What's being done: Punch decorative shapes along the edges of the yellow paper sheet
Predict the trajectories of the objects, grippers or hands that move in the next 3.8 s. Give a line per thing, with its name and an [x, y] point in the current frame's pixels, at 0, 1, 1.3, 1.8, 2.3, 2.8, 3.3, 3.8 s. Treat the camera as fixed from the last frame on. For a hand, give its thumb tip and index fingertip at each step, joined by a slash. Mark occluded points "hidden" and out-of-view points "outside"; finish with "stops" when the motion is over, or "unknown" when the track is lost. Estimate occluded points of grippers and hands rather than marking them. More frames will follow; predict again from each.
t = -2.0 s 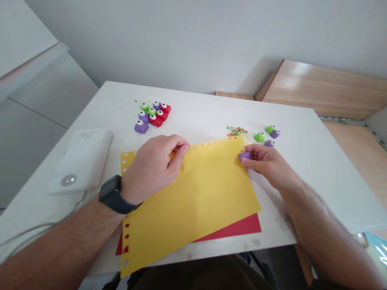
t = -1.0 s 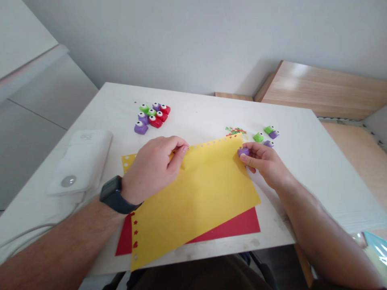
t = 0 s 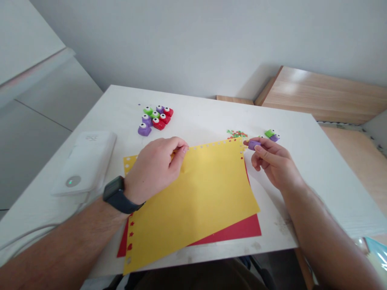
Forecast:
purple craft punch: [254, 145] [254, 152] [257, 150] [259, 147] [262, 146] [254, 152] [250, 157] [249, 157]
right hand: [255, 147]/[251, 142] [251, 157]/[250, 148] [252, 153]/[253, 148] [255, 146]/[258, 142] [266, 137]/[258, 150] [254, 152]/[251, 148] [249, 159]/[246, 151] [249, 158]/[246, 152]

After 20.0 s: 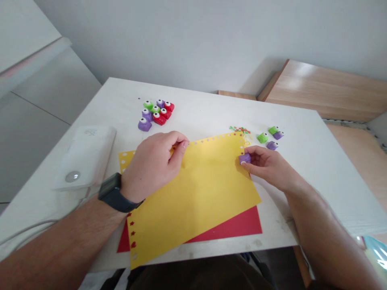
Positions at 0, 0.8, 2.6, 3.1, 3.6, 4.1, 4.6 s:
purple craft punch: [244, 160] [246, 165] [245, 169] [247, 164] [251, 155] [260, 144] [265, 142]
right hand: [241, 164]/[241, 156] [240, 170]/[245, 164] [239, 176]/[245, 169] [242, 171]/[246, 164] [249, 159]/[247, 156] [262, 139]/[257, 145] [273, 131]/[259, 144]

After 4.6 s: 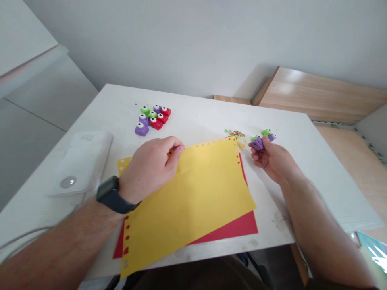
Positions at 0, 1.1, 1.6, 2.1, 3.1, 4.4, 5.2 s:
yellow paper sheet: [185, 198] [185, 199] [183, 199] [172, 201] [176, 210] [176, 212] [177, 213]
purple craft punch: [258, 144] [255, 146] [254, 146] [255, 147] [250, 147] [255, 148] [272, 140]
green craft punch: [255, 139] [255, 139] [255, 139] [255, 139] [255, 139] [255, 139] [270, 135]
left hand: [182, 148]/[181, 151] [183, 149]/[182, 151] [181, 147]/[180, 150] [174, 147]/[172, 152] [181, 154]/[179, 159] stops
right hand: [264, 134]/[253, 146] [258, 137]/[250, 146] [258, 137]/[252, 147] [257, 142]/[252, 148] [253, 143]/[247, 147] [255, 146]/[254, 145] [266, 137]/[269, 132]

